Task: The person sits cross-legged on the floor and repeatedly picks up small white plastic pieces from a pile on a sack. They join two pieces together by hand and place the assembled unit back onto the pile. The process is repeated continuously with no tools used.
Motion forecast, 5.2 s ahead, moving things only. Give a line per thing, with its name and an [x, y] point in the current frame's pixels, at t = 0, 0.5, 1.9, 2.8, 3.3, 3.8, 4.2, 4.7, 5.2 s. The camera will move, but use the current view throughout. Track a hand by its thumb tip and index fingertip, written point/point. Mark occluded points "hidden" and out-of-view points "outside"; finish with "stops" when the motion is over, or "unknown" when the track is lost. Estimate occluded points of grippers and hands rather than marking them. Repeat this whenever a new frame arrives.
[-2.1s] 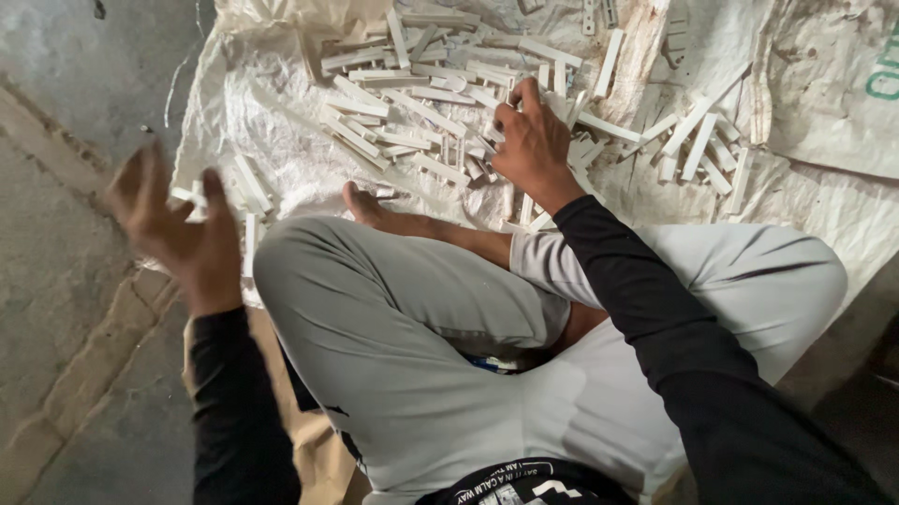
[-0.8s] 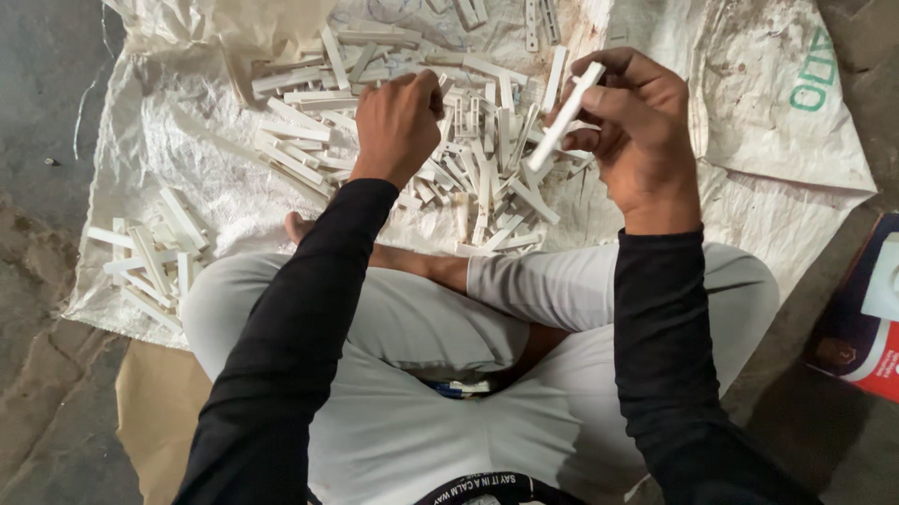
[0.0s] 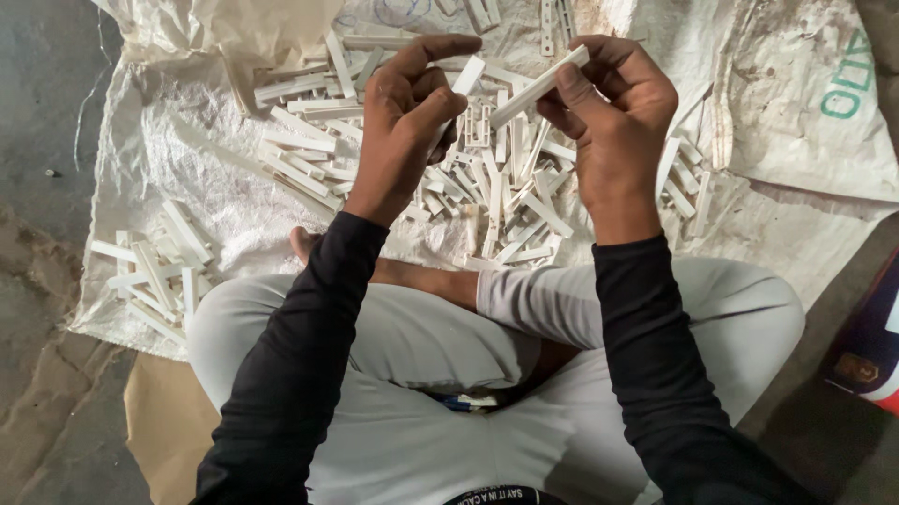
white plastic channel piece: [538, 87] [548, 67] [467, 122] [467, 126] [492, 122] [497, 111] [491, 117] [501, 114] [489, 111]
white plastic strip: [455, 98] [462, 121] [452, 130] [453, 129] [479, 120] [491, 99] [492, 101] [502, 98] [492, 95]
left hand: [454, 101]/[473, 51] [447, 105]/[482, 70] [441, 108]/[466, 74] [445, 106]/[474, 72] [479, 115]/[498, 76] [487, 106]/[458, 9] [496, 134]/[483, 67] [504, 129]/[493, 58] [490, 128]/[482, 56]
right hand: [568, 64]/[576, 47] [584, 51]/[596, 39] [480, 110]/[487, 90] [480, 116]/[488, 79] [501, 125]/[485, 83] [482, 123]/[490, 83] [482, 118]/[492, 78] [494, 114]/[501, 73] [476, 139]/[488, 77]

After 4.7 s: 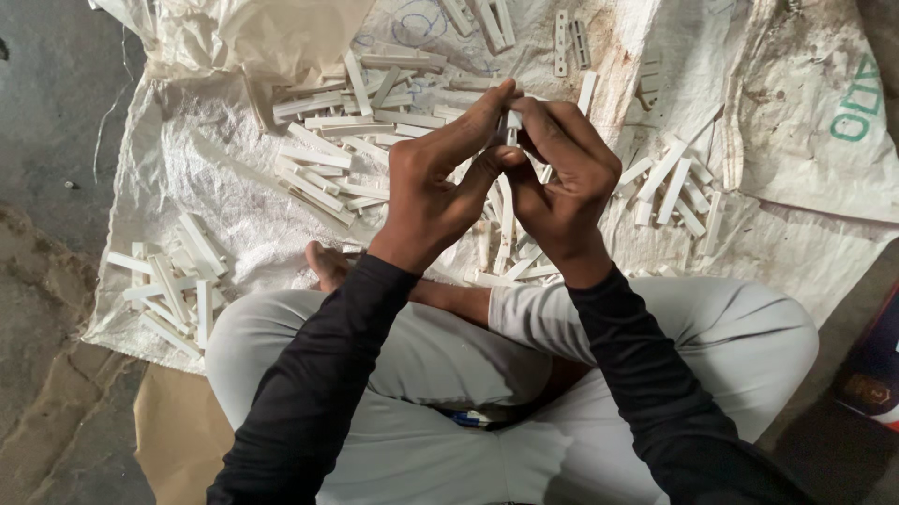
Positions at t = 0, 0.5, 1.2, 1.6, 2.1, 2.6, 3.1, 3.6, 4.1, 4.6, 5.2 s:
white plastic channel piece: [513, 136] [501, 133] [507, 120] [521, 118] [528, 116] [528, 128] [530, 118] [157, 153] [134, 304] [178, 275] [178, 275]
white plastic strip: [514, 121] [504, 117] [520, 110] [527, 106] [532, 106] [531, 120] [524, 113] [155, 149] [132, 300] [176, 273] [176, 273]
white plastic strip: hidden hidden hidden hidden hidden hidden hidden [524, 136] [528, 144] [537, 135] [571, 162]
left hand: [515, 150]/[506, 83] [502, 150]/[495, 80] [486, 135]/[516, 88] [518, 169]/[518, 83] [517, 167]/[520, 84] [515, 157]/[512, 91] [504, 159]/[503, 103] [166, 166]/[155, 143] [141, 297]/[123, 290] [117, 290]/[97, 279] [550, 176]/[552, 136]
right hand: [505, 136]/[514, 97] [487, 160]/[501, 100] [514, 126]/[528, 90] [514, 128]/[530, 80] [536, 116]/[534, 84] [529, 121]/[532, 96] [561, 90]/[546, 69] [524, 126]/[527, 115] [523, 158]/[527, 132] [539, 107]/[550, 89] [572, 156]/[577, 144]

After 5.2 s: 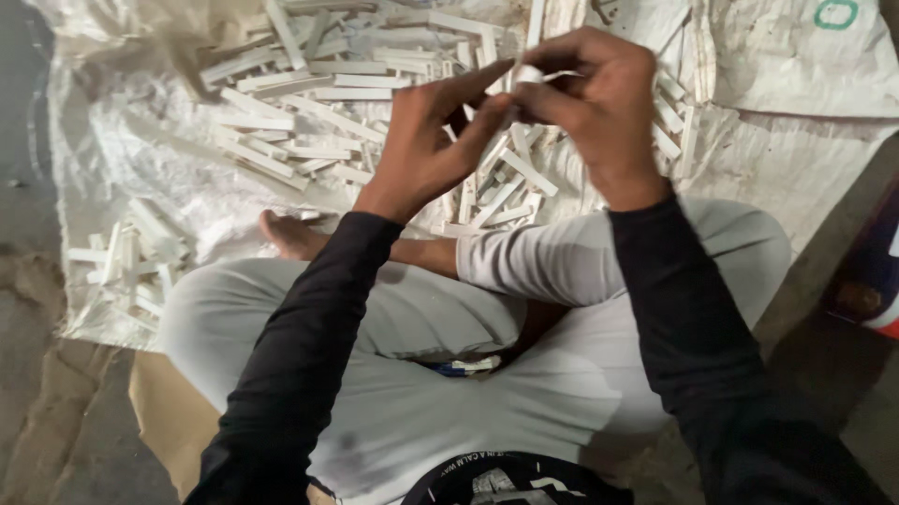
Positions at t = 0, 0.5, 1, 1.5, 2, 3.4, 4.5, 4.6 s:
white plastic strip: [524, 81] [465, 59] [461, 56] [457, 53] [439, 73] [451, 55] hidden hidden
left hand: [501, 100]/[501, 55] [457, 71]/[469, 51] [393, 58]/[407, 91] [451, 57]/[456, 45] [427, 38]/[458, 42] [442, 45]/[451, 38] outside/[350, 25] outside/[339, 32]
right hand: [523, 74]/[528, 58] [488, 66]/[478, 65] [485, 179]/[494, 150] [481, 171]/[490, 156] [479, 172]/[482, 143] [484, 120]/[476, 98] [472, 113]/[458, 89] [477, 118]/[464, 95]

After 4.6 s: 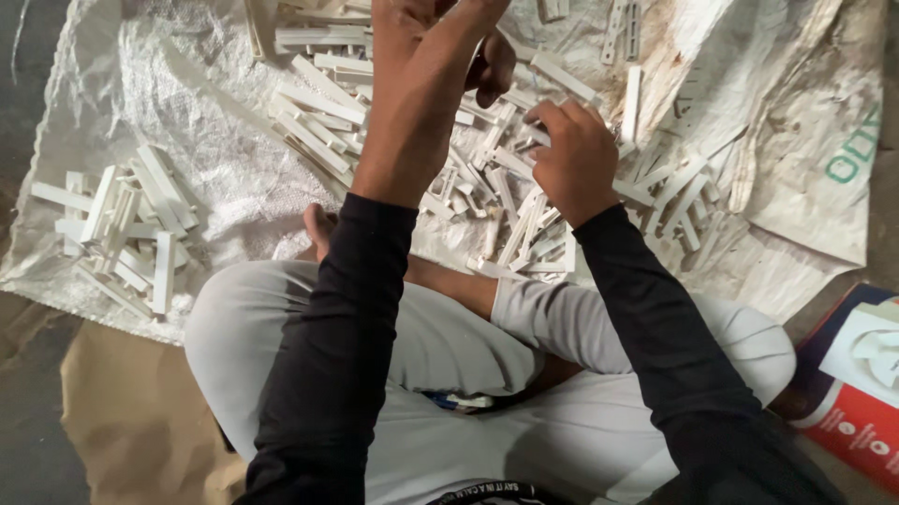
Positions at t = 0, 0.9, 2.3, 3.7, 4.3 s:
white plastic strip: hidden [553, 112] [540, 131] [588, 134] [593, 138]
white plastic channel piece: [537, 135] [672, 108] [567, 121] [599, 134] [603, 137]
left hand: outside/[496, 39] [578, 84]/[583, 66] [540, 99]/[564, 82] [597, 154]/[595, 133] [601, 156]/[606, 135]
right hand: [535, 148]/[534, 123] [698, 110]/[728, 82] [557, 130]/[579, 100] [602, 141]/[612, 100] [608, 133]/[614, 109]

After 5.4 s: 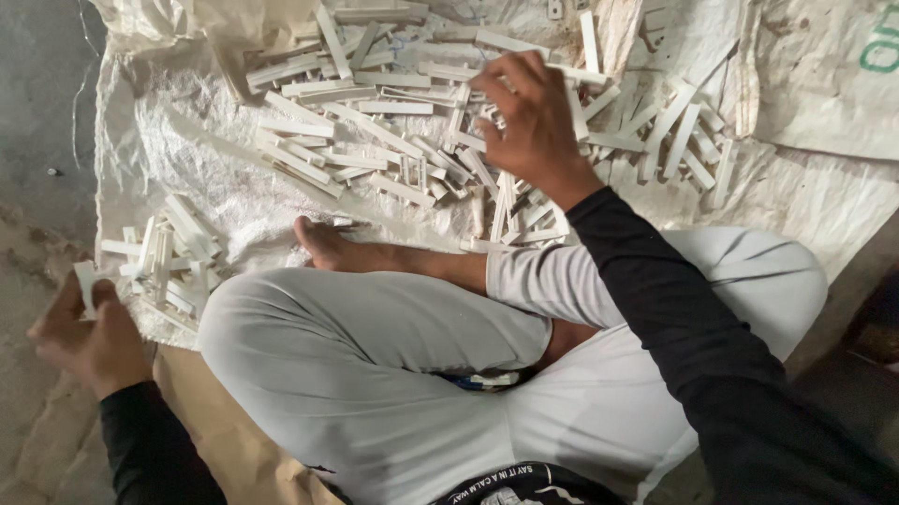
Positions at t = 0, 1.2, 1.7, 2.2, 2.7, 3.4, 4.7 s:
white plastic channel piece: hidden [495, 134] [519, 49] [564, 28] [540, 47] [465, 126] [544, 36]
white plastic strip: hidden hidden hidden [380, 83] [444, 90] [440, 82] [464, 106]
left hand: [94, 293]/[77, 264] [425, 113]/[436, 79] [452, 76]/[454, 80] [361, 45]/[381, 31] [438, 55]/[442, 43] [446, 55]/[454, 36] [484, 69]/[482, 39]
right hand: [481, 124]/[476, 93] [509, 132]/[502, 116] [522, 67]/[512, 63] [543, 39]/[548, 31] [530, 45]/[550, 22] [481, 126]/[478, 100] [558, 37]/outside

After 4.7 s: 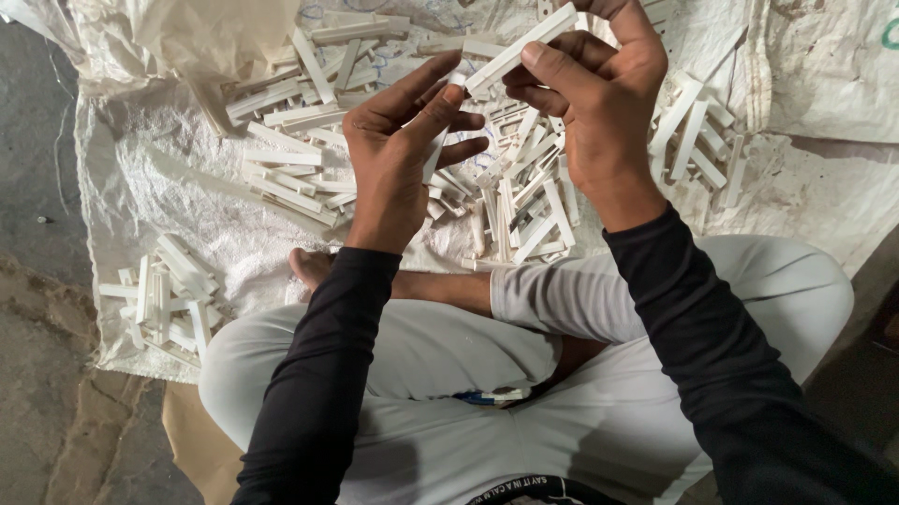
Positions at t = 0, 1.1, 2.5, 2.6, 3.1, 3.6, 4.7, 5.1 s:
white plastic channel piece: [521, 49] [508, 64] [477, 107] [479, 107] [470, 129] [451, 142] [466, 88] [454, 89]
white plastic strip: [441, 133] [437, 132] [462, 105] [464, 104] [460, 120] [447, 133] [470, 66] [458, 74]
left hand: [457, 94]/[454, 57] [395, 93]/[440, 80] [460, 112]/[465, 76] [463, 110]/[464, 75] [450, 83]/[436, 125] [445, 82]/[437, 112] [407, 74]/[404, 24] [389, 72]/[368, 16]
right hand: [537, 50]/outside [523, 64]/[548, 23] [476, 115]/[477, 96] [474, 116]/[478, 96] [477, 146]/[469, 102] [466, 151]/[477, 129] [514, 80]/[522, 73] [498, 97]/[510, 87]

